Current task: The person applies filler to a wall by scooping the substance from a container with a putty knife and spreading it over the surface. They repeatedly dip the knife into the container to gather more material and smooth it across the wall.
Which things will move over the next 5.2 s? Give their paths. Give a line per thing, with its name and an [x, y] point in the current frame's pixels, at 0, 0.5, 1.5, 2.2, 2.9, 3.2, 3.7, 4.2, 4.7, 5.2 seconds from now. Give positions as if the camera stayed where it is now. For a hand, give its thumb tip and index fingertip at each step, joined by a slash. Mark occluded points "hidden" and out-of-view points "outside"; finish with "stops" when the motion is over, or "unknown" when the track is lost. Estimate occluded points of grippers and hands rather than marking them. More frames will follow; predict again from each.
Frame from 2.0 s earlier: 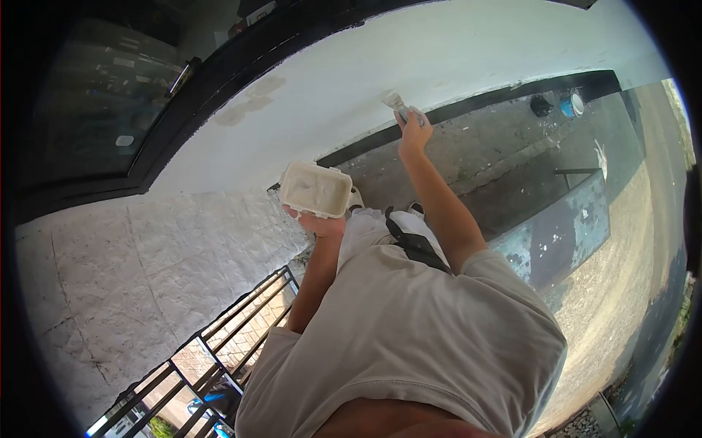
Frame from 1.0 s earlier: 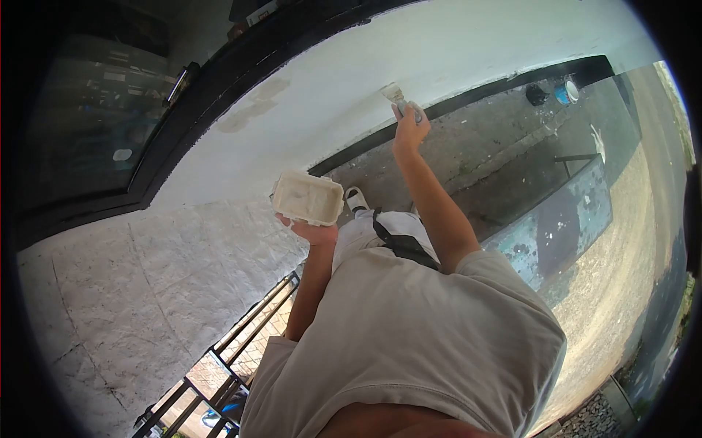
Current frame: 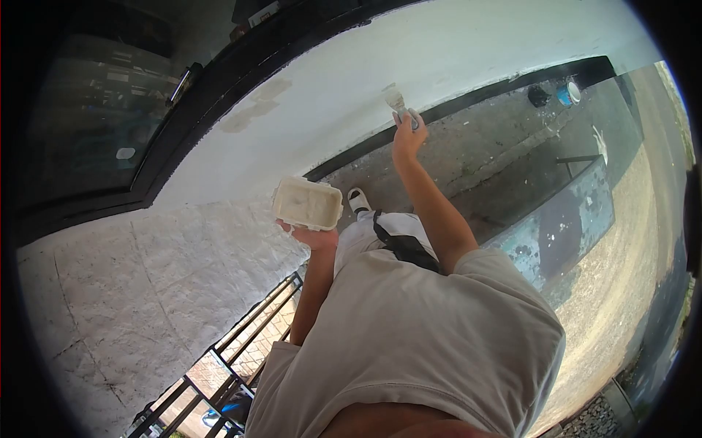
white plastic filler container: [306, 204] [307, 201] [311, 194] stops
putty knife with grey handle: [400, 107] [399, 103] [397, 102] [399, 104] [398, 102] [398, 99] [411, 118] [396, 103] [407, 111] [398, 110]
left hand: [276, 221]/[283, 190] [275, 219]/[282, 189] [279, 210]/[287, 179] [278, 211]/[286, 181] [278, 205]/[286, 174] [279, 204]/[289, 173] [279, 206]/[289, 176] [275, 209]/[286, 179] [281, 204]/[290, 174] [277, 208]/[287, 179]
right hand: [407, 112]/[409, 108] [404, 104]/[407, 101] [402, 106]/[405, 102] [403, 106]/[407, 104] [401, 103]/[404, 99] [400, 100]/[403, 96] [418, 120]/[418, 116] [402, 107]/[403, 104] [418, 120]/[417, 114] [408, 114]/[407, 111]

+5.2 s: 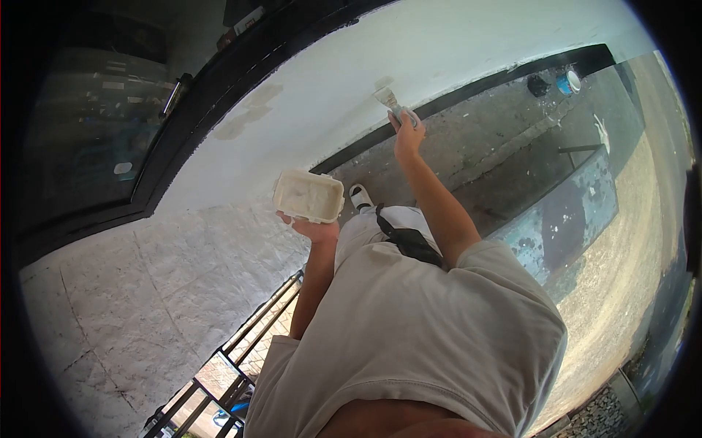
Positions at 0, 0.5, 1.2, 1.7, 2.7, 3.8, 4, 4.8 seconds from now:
putty knife with grey handle: [394, 107] [406, 102] [402, 96] [394, 108] [381, 120] [384, 124] [386, 123] [379, 116]
right hand: [403, 110]/[403, 108] [419, 111]/[418, 106] [412, 104]/[411, 99] [401, 111]/[401, 109] [392, 126]/[390, 120] [388, 124]/[389, 119] [393, 128]/[395, 122] [385, 119]/[388, 113]

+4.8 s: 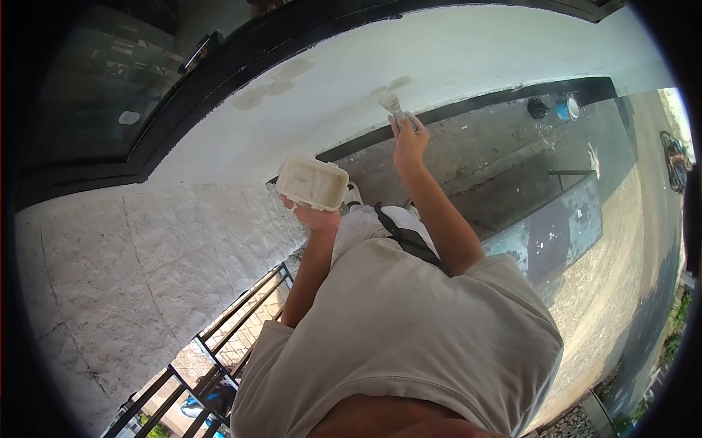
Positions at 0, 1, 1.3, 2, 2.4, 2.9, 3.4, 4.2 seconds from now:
white plastic filler container: [313, 183] [315, 183] [315, 182] [310, 182] [311, 177] [320, 169] [351, 175] [367, 161]
putty knife with grey handle: [396, 112] [395, 109] [388, 102] [370, 83] [395, 114] [398, 121] [426, 139] [397, 107]
left hand: [282, 194]/[291, 168] [284, 193]/[294, 165] [283, 193]/[295, 165] [279, 193]/[290, 166] [279, 188]/[289, 161] [285, 179]/[298, 151] [318, 179]/[336, 154] [351, 158]/[371, 148]
right hand: [402, 115]/[404, 110] [400, 113]/[399, 116] [391, 101]/[392, 106] [368, 75]/[373, 74] [398, 110]/[399, 106] [412, 132]/[411, 124] [427, 148]/[427, 157] [393, 118]/[396, 114]

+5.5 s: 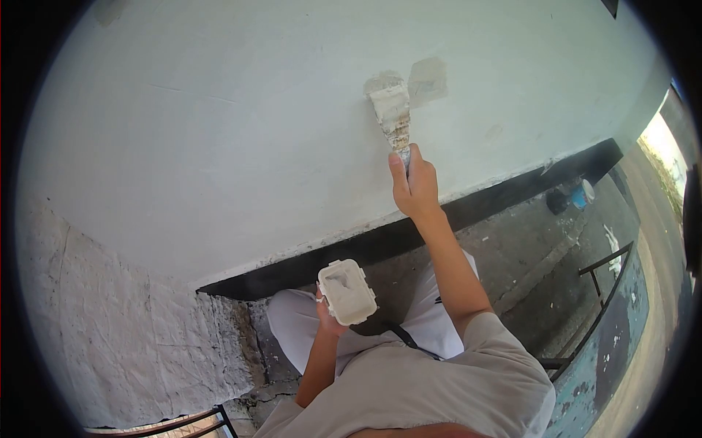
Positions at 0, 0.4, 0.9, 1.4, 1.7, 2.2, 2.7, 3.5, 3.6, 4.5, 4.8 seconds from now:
white plastic filler container: [347, 291] [347, 286] [350, 291] [348, 273] [354, 282] [346, 279] [354, 282] [352, 285] [352, 284] [355, 281] [347, 279]
putty knife with grey handle: [397, 132] [396, 137] [407, 151] [384, 261] [384, 273] [412, 252] [391, 267] [394, 257] [394, 260] [395, 288] [392, 267]
left hand: [319, 284]/[349, 270] [319, 275]/[351, 264] [321, 280]/[351, 268] [314, 267]/[346, 252] [322, 272]/[353, 259] [315, 270]/[346, 256] [321, 272]/[349, 259] [326, 269]/[356, 263] [327, 267]/[358, 263] [329, 266]/[355, 259] [319, 270]/[344, 258]
right hand: [389, 154]/[400, 157] [383, 155]/[395, 153] [381, 184]/[400, 175] [393, 276]/[397, 265] [399, 277]/[403, 261] [425, 262]/[427, 246] [399, 264]/[418, 269] [418, 262]/[418, 247] [415, 265]/[414, 250] [408, 287]/[412, 280] [423, 273]/[417, 273]

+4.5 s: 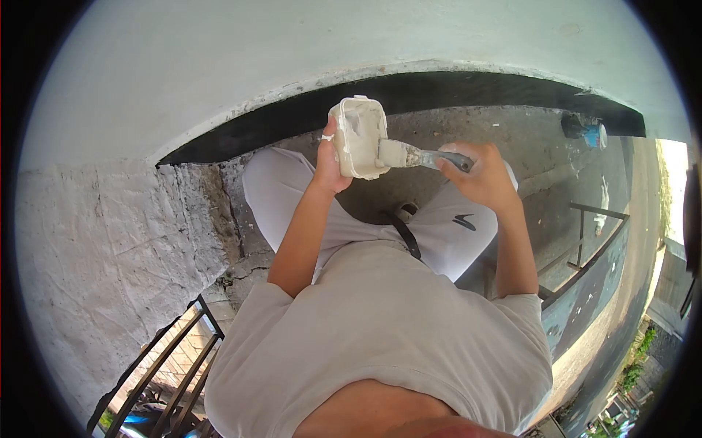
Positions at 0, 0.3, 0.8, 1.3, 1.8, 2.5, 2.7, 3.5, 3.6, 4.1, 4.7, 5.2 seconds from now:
putty knife with grey handle: [421, 158] [422, 128] [487, 68] outside outside outside outside outside outside outside outside outside
left hand: [328, 114]/[364, 109] [314, 119]/[350, 105] [320, 113]/[358, 98] [314, 126]/[350, 113] unknown
right hand: [441, 161]/[445, 152] [466, 147]/[453, 144] [481, 115]/[480, 95] outside outside outside outside outside outside outside [469, 4]/outside [499, 1]/outside

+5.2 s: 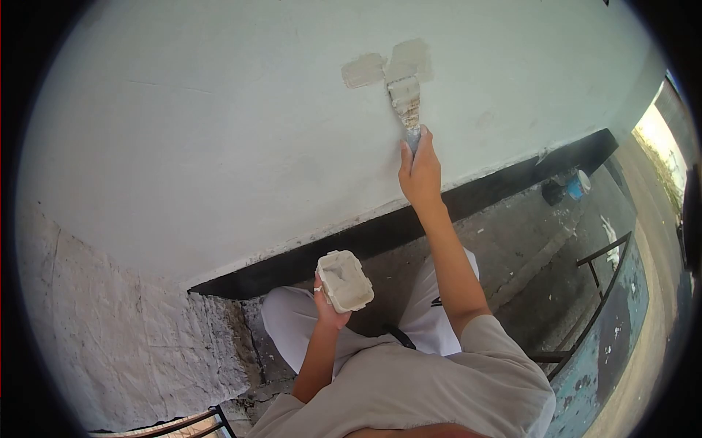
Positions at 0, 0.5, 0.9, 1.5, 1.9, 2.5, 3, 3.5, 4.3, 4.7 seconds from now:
putty knife with grey handle: [409, 117] [416, 105] [403, 91] [401, 78] [438, 71] [433, 73] [439, 74] [445, 76] [435, 77] [442, 78]
right hand: [406, 144]/[421, 127] [423, 130]/[433, 110] [432, 117]/[434, 92] [433, 93]/[437, 67] [465, 85]/[470, 65] [458, 87]/[464, 69] [465, 90]/[470, 71] [472, 91]/[478, 73] [455, 89]/[460, 70] [473, 85]/[474, 66]

